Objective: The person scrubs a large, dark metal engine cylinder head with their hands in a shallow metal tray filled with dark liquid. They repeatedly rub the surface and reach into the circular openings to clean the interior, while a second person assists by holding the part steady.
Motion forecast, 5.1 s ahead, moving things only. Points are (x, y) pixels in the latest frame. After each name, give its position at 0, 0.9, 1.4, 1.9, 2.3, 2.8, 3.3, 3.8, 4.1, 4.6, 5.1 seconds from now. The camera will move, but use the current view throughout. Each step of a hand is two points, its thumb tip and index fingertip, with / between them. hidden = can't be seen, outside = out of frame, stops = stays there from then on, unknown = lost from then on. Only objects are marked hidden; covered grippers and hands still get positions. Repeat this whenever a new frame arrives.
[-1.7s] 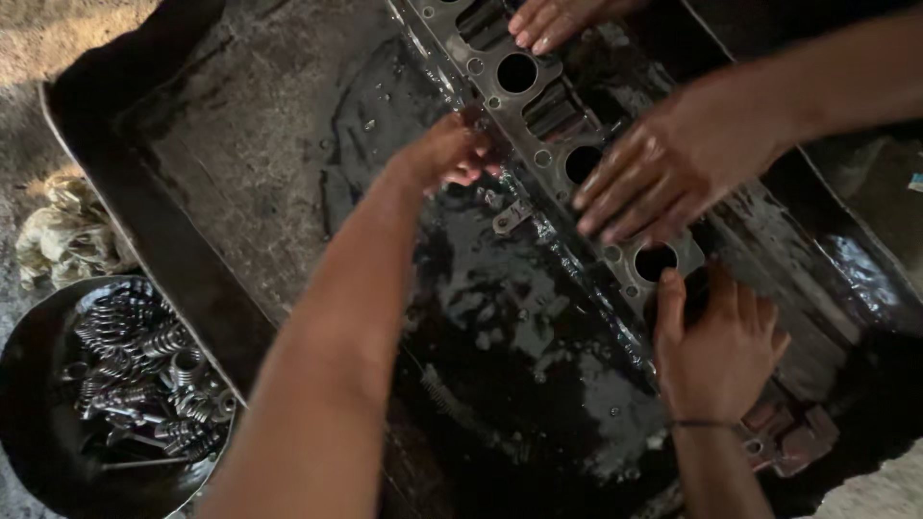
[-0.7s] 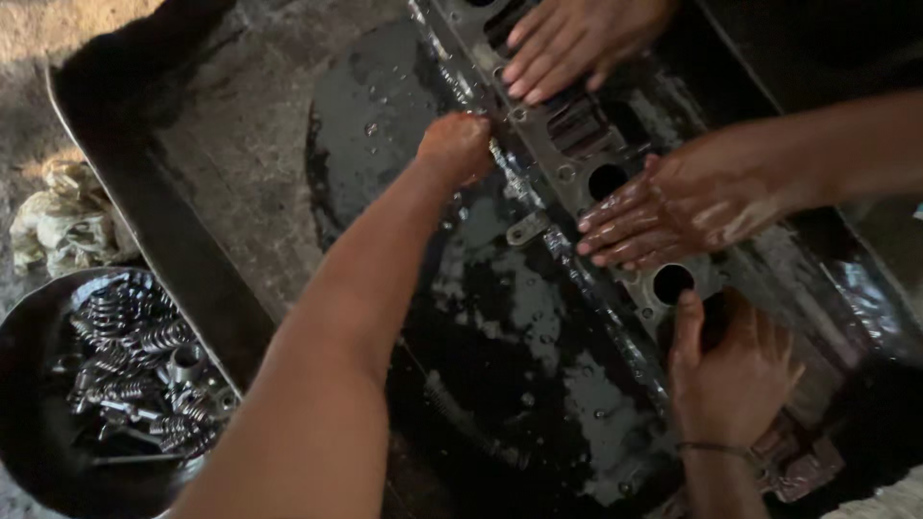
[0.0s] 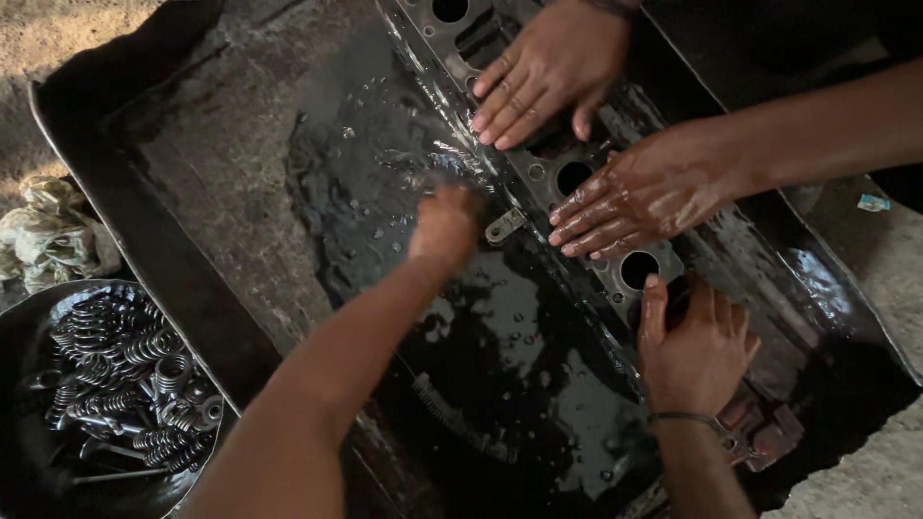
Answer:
dark metal engine cylinder head: (557, 153) (560, 152) (562, 156) (557, 159) (553, 158) (541, 167) (554, 176) (564, 192) (539, 176) (575, 195) (589, 177)
small dark scrubbing pad: (436, 183) (435, 140) (435, 117) (432, 147) (415, 94) (405, 89) (424, 90) (419, 76) (416, 67) (412, 54) (416, 80)
left hand: (462, 224)/(471, 198) (416, 134)/(435, 85) (429, 111)/(434, 115) (432, 146)/(430, 147) (423, 88)/(420, 54) (410, 109)/(417, 97) (428, 98)/(445, 65) (381, 135)/(415, 95) (370, 132)/(403, 109) (393, 91)/(411, 76) (424, 101)/(436, 79)
right hand: (651, 281)/(692, 275) (657, 280)/(690, 282) (658, 282)/(693, 282) (662, 286)/(695, 289) (659, 286)/(688, 296) (650, 287)/(684, 291) (655, 296)/(686, 295) (682, 315)/(731, 300) (666, 292)/(713, 281) (677, 320)/(719, 323) (703, 307)/(743, 300)

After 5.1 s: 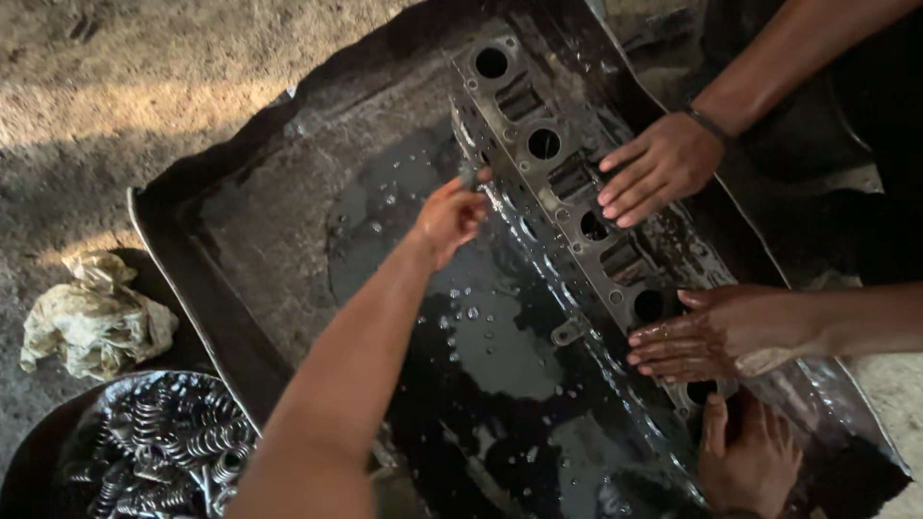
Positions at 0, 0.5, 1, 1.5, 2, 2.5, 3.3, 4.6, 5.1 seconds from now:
small dark scrubbing pad: (469, 177) (423, 184) (450, 168) (476, 153) (464, 149) (452, 145) hidden (494, 186) (495, 179)
left hand: (477, 198)/(485, 176) (442, 225)/(437, 192) (450, 174)/(450, 177) (477, 178)/(477, 137) (430, 193)/(464, 148) (439, 183)/(474, 134) (464, 254)/(477, 232) (497, 208)/(498, 189) (488, 197)/(491, 183)

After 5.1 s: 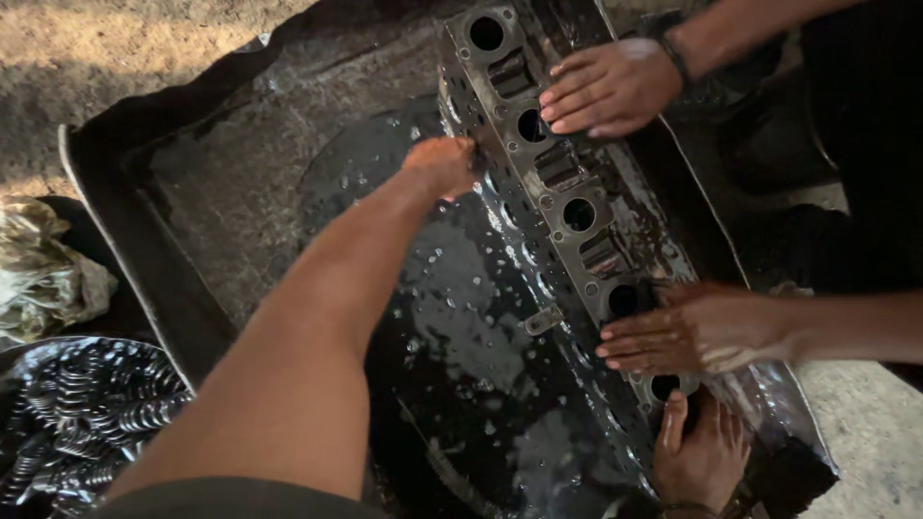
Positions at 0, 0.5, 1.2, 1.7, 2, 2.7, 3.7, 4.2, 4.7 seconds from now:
small dark scrubbing pad: (476, 160) (480, 167) hidden hidden hidden (471, 170) (476, 179) (479, 184) (471, 172)
left hand: (467, 178)/(472, 164) (474, 178)/(478, 172) (420, 209)/(418, 196) (437, 245)/(441, 228) (451, 284)/(467, 268) (462, 191)/(472, 148) (431, 206)/(430, 191) (473, 192)/(479, 191) (465, 198)/(476, 157)

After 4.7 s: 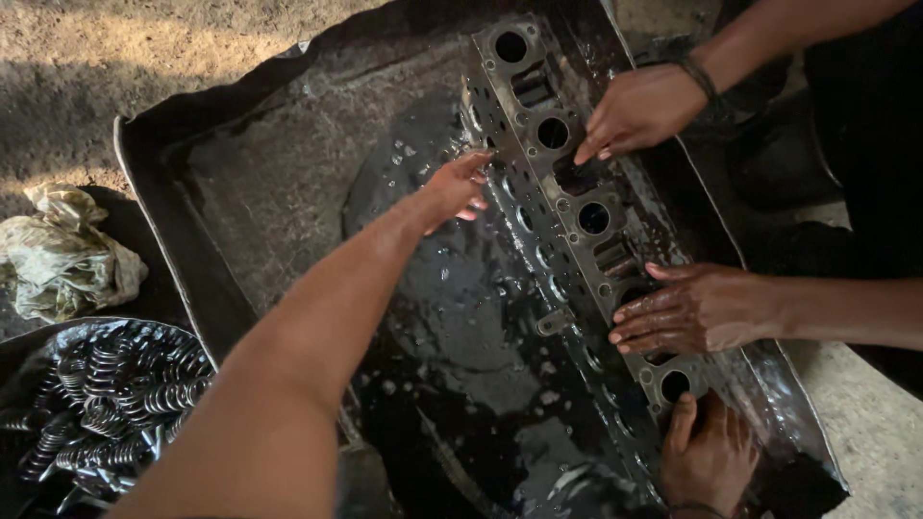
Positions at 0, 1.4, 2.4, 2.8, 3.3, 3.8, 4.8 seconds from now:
small dark scrubbing pad: (483, 169) (456, 186) (487, 194) (499, 198) (510, 193) (515, 207) (524, 231)
left hand: (476, 193)/(488, 154) (451, 193)/(446, 189) (468, 216)/(503, 184) (504, 217)/(509, 185) (507, 201)/(508, 179) (472, 224)/(464, 213) (497, 254)/(506, 230)

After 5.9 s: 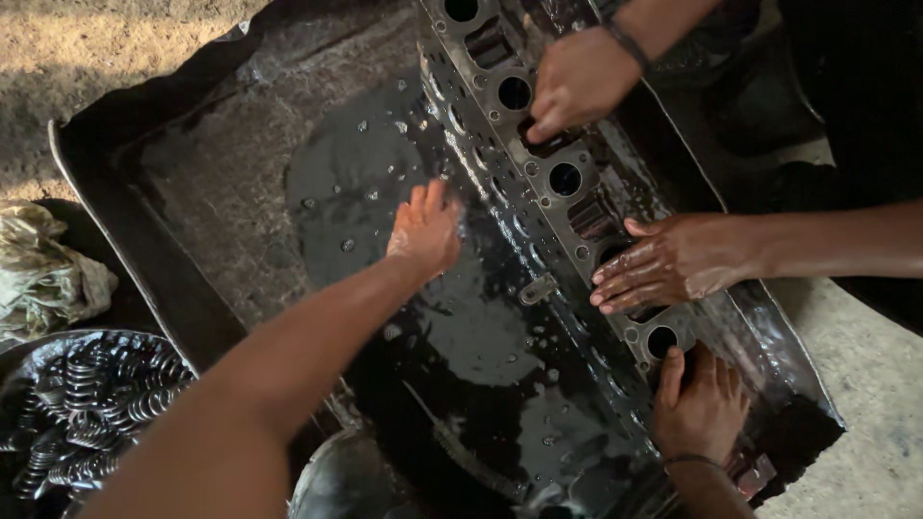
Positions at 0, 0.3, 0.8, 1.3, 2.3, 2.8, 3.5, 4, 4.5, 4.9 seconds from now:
small dark scrubbing pad: (480, 226) (473, 234) (512, 246) (519, 238) (538, 240) (490, 149) (457, 217) (507, 198) stops
left hand: (445, 232)/(451, 207) (459, 269)/(462, 254) (508, 267)/(516, 217) (512, 248)/(516, 229) (552, 245)/(546, 240) (476, 126)/(495, 150) (441, 246)/(454, 225) (506, 214)/(505, 195) (510, 221)/(513, 191) (497, 221)/(492, 229)

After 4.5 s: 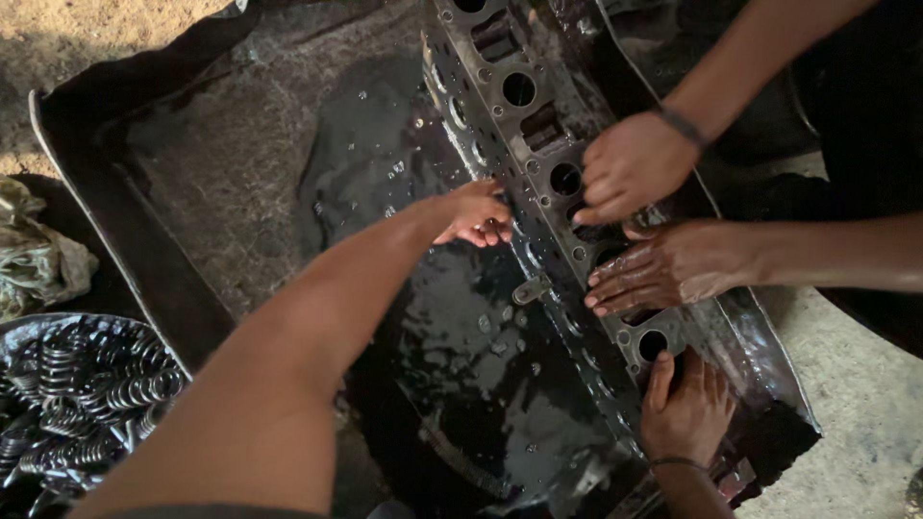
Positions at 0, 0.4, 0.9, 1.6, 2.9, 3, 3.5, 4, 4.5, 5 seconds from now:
small dark scrubbing pad: (500, 202) (502, 197) (498, 189) (495, 190) (433, 169) (459, 203) (470, 158) (473, 166) stops
left hand: (505, 219)/(509, 189) (492, 219)/(487, 226) (469, 220)/(487, 197) (477, 220)/(483, 209) (435, 206)/(441, 181) (448, 240)/(457, 212) (473, 159)/(482, 146) (430, 195)/(479, 153) (468, 211)/(489, 157) (469, 183)/(480, 175)

